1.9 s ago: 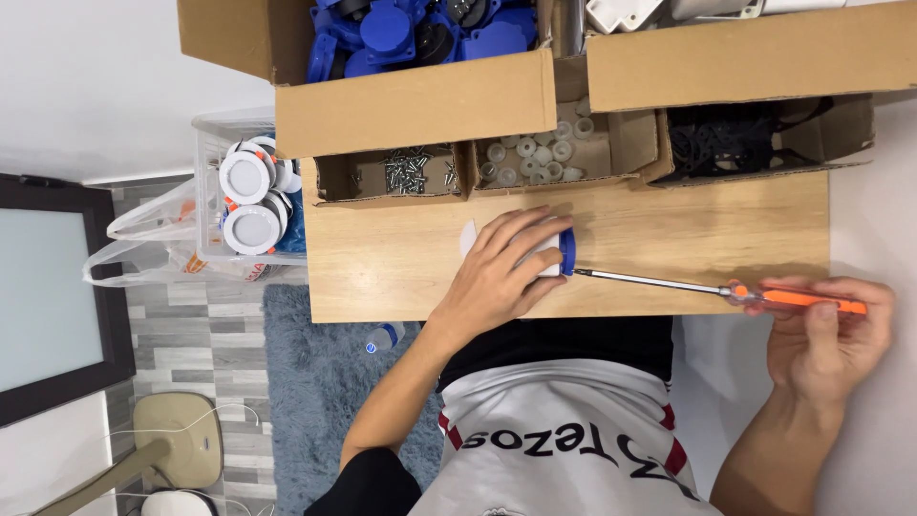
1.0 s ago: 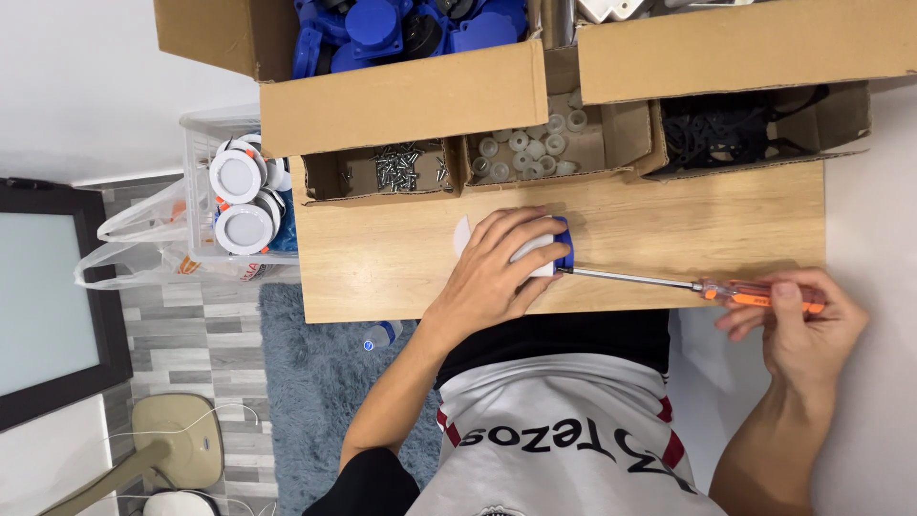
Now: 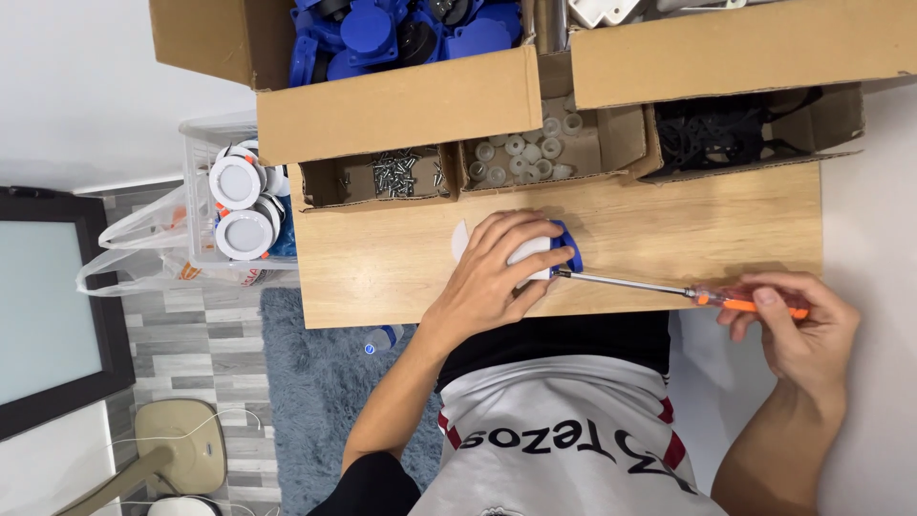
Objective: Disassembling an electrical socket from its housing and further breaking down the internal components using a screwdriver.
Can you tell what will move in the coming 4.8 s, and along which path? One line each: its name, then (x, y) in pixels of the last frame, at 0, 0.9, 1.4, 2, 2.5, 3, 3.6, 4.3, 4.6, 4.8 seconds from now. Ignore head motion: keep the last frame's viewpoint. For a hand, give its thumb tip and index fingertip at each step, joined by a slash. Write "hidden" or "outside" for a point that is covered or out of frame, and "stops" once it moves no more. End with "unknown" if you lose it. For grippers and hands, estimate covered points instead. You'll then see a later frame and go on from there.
right hand: (757, 293)/(746, 281) (750, 299)/(758, 282) (765, 279)/(746, 280) (766, 282)/(748, 274) (747, 312)/(769, 289) (757, 304)/(772, 287) (764, 288)/(756, 286) (762, 284)/(756, 276) (751, 305)/(769, 287) (749, 305)/(759, 274)

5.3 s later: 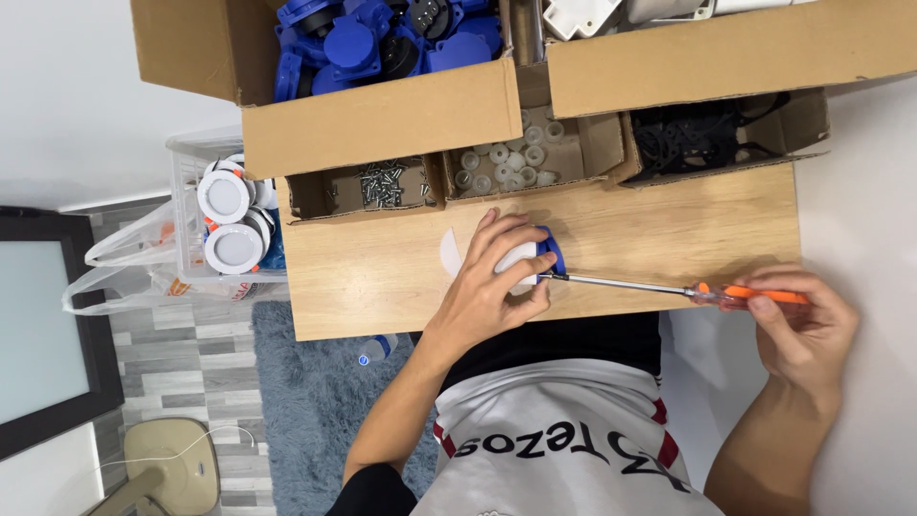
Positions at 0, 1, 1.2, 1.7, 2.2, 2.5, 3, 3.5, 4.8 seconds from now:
orange-handled screwdriver: (686, 291) (702, 259) (695, 254) (641, 250) (642, 242) (640, 245) (640, 245) (640, 245) (646, 268)
blue socket with flip lid: (550, 254) (539, 261) (539, 261) (546, 258) (550, 272) (554, 278) (572, 291) (473, 250) (418, 324)
white socket housing: (516, 262) (507, 264) (507, 264) (526, 269) (525, 262) (527, 269) (547, 278) stops
black rubber gasket: hidden hidden hidden hidden hidden hidden (583, 286) (724, 195) hidden
left hand: (549, 280)/(550, 264) (405, 201)/(373, 207) (428, 211)/(384, 225) (558, 287)/(557, 228) (565, 307)/(575, 247) (569, 313)/(576, 263) (594, 339)/(589, 280) (494, 296)/(451, 228) (373, 348)/(429, 265)
right hand: (754, 296)/(757, 287) (767, 274)/(780, 267) (747, 268)/(763, 258) (678, 272)/(694, 258) (652, 259)/(663, 250) (601, 277)/(596, 267) (596, 271)/(595, 264) (794, 188)/(792, 191) (681, 268)/(657, 267)

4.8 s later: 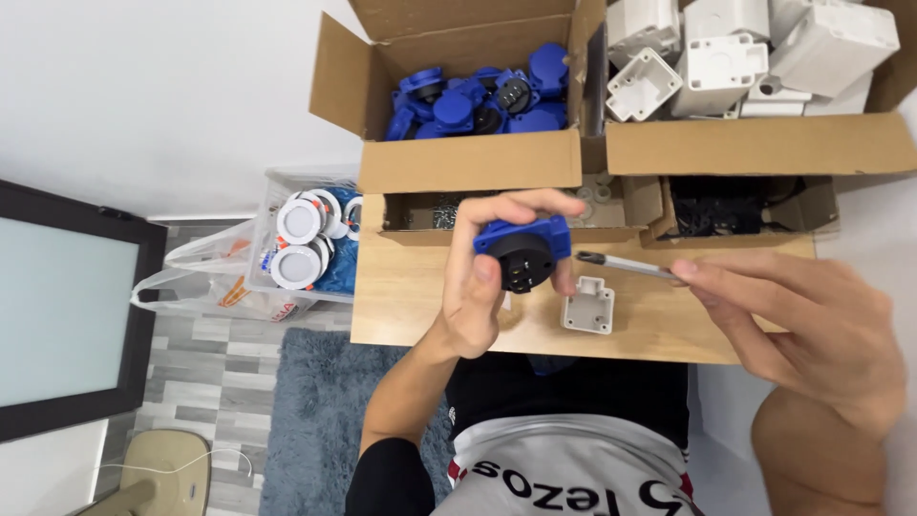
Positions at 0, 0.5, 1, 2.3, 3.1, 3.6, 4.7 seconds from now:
orange-handled screwdriver: (676, 275) (647, 188) (657, 131) (620, 121) (601, 145) (601, 134) (609, 127)
blue socket with flip lid: (523, 251) (481, 161) (528, 100) (514, 72) (501, 71) stops
left hand: (490, 264)/(527, 227) (443, 149)/(493, 121) (504, 63)/(551, 72) (485, 37)/(529, 39) (483, 54)/(519, 50) (471, 34)/(514, 42) (483, 50)/(508, 34)
right hand: (704, 280)/(685, 270) (688, 181)/(658, 176) (746, 92)/(665, 124) (682, 97)/(615, 105) (612, 158)/(580, 128) (642, 113)/(594, 115) (635, 133)/(598, 103)

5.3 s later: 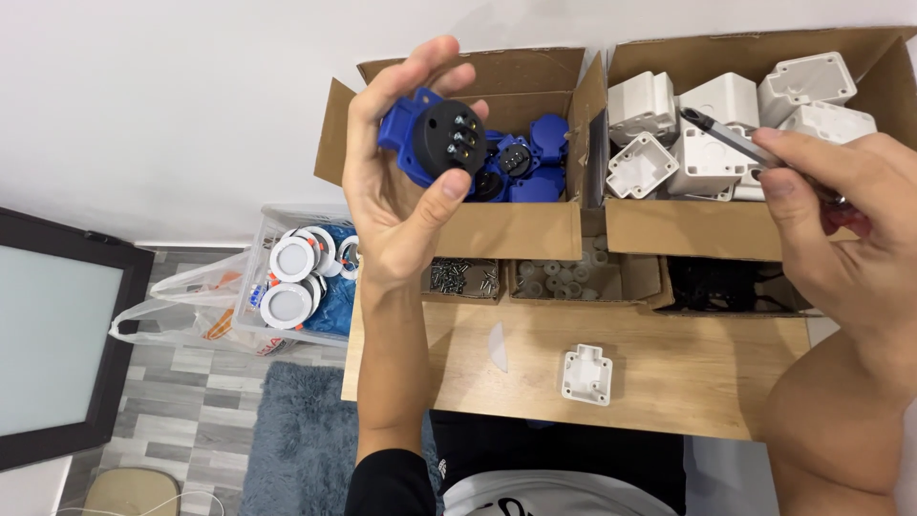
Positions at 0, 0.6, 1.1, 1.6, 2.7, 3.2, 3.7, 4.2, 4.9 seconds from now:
orange-handled screwdriver: (774, 161) (721, 186) (701, 211) (723, 267) (710, 256) (743, 237) (657, 279) (702, 272) (703, 272)
blue socket with flip lid: (436, 139) (530, 177) (603, 194) (642, 211) (608, 229) (588, 218) (596, 219) (578, 223) (626, 211)
left hand: (459, 176)/(421, 72) (524, 158)/(493, 169) (638, 242)/(615, 158) (665, 278)/(650, 153) (580, 183)/(659, 183) (549, 153)/(651, 174) (565, 159)/(645, 143) (559, 168)/(640, 186) (608, 207)/(639, 140)
right hand: (774, 164)/(769, 137) (722, 182)/(721, 166) (673, 220)/(673, 179) (624, 259)/(670, 170) (674, 280)/(652, 206) (678, 211)/(655, 234) (591, 240)/(621, 197) (609, 277)/(620, 222) (632, 258)/(671, 174)

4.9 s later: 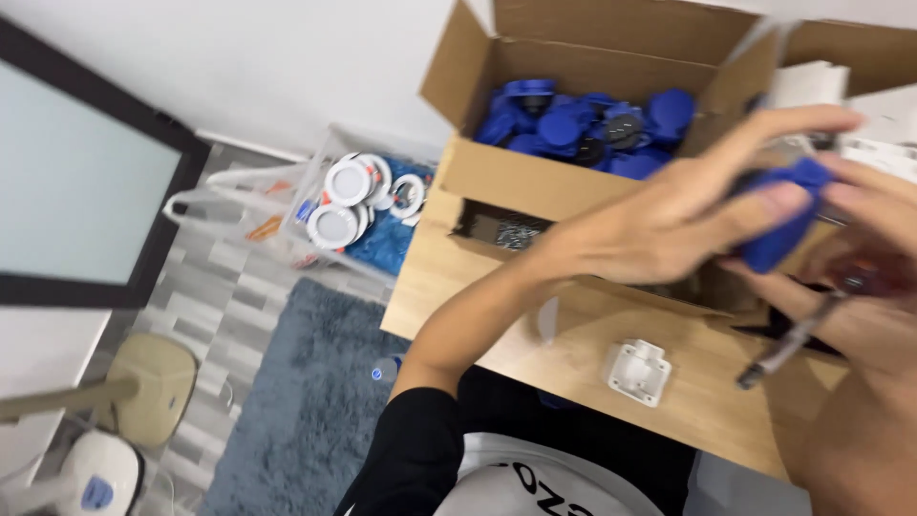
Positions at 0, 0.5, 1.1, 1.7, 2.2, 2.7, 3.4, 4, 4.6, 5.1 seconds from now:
orange-handled screwdriver: (831, 301) (836, 301) (843, 300) (866, 293) (824, 304) (634, 378) (642, 371) (802, 356) (825, 341) (912, 350)
blue socket with flip lid: (777, 212) (774, 206) (770, 198) (799, 190) (736, 143) (614, 72) (608, 64) (728, 123) stops
white socket housing: (639, 373) (639, 373) (639, 373) (639, 373) (639, 373) (621, 375) (623, 370) (720, 331) (778, 270) (797, 251)

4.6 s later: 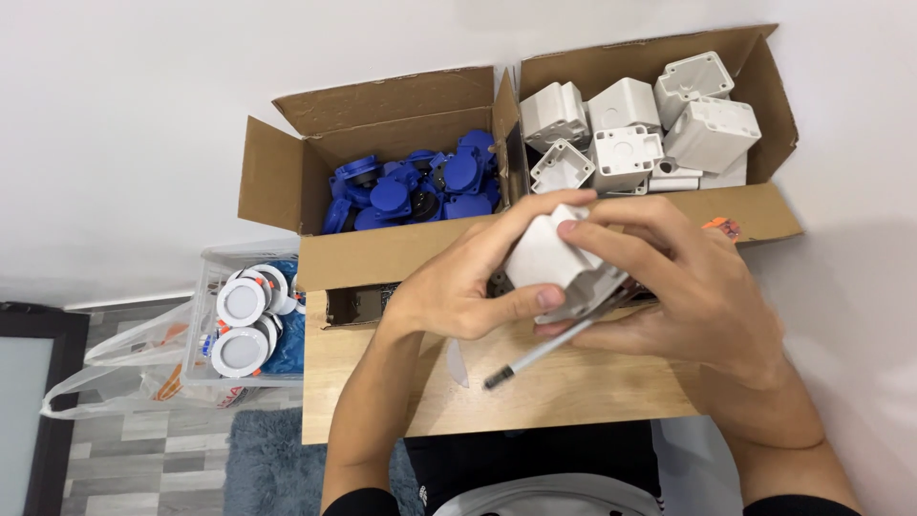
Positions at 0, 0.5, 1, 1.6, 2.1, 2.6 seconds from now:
orange-handled screwdriver: (602, 312) (641, 301) (641, 287) (614, 277) (639, 274) (676, 266)
white socket housing: (562, 264) (560, 246) (545, 224) (549, 236) (526, 227) (529, 218)
left hand: (561, 294)/(587, 195) (520, 265)/(558, 173) (534, 267)/(518, 151) (542, 272)/(529, 189) (511, 267)/(529, 184) (529, 255)/(503, 184)
right hand: (543, 317)/(570, 231) (536, 294)/(593, 201) (545, 289)/(599, 199) (581, 241)/(579, 190) (565, 252)/(605, 183) (592, 251)/(636, 172)

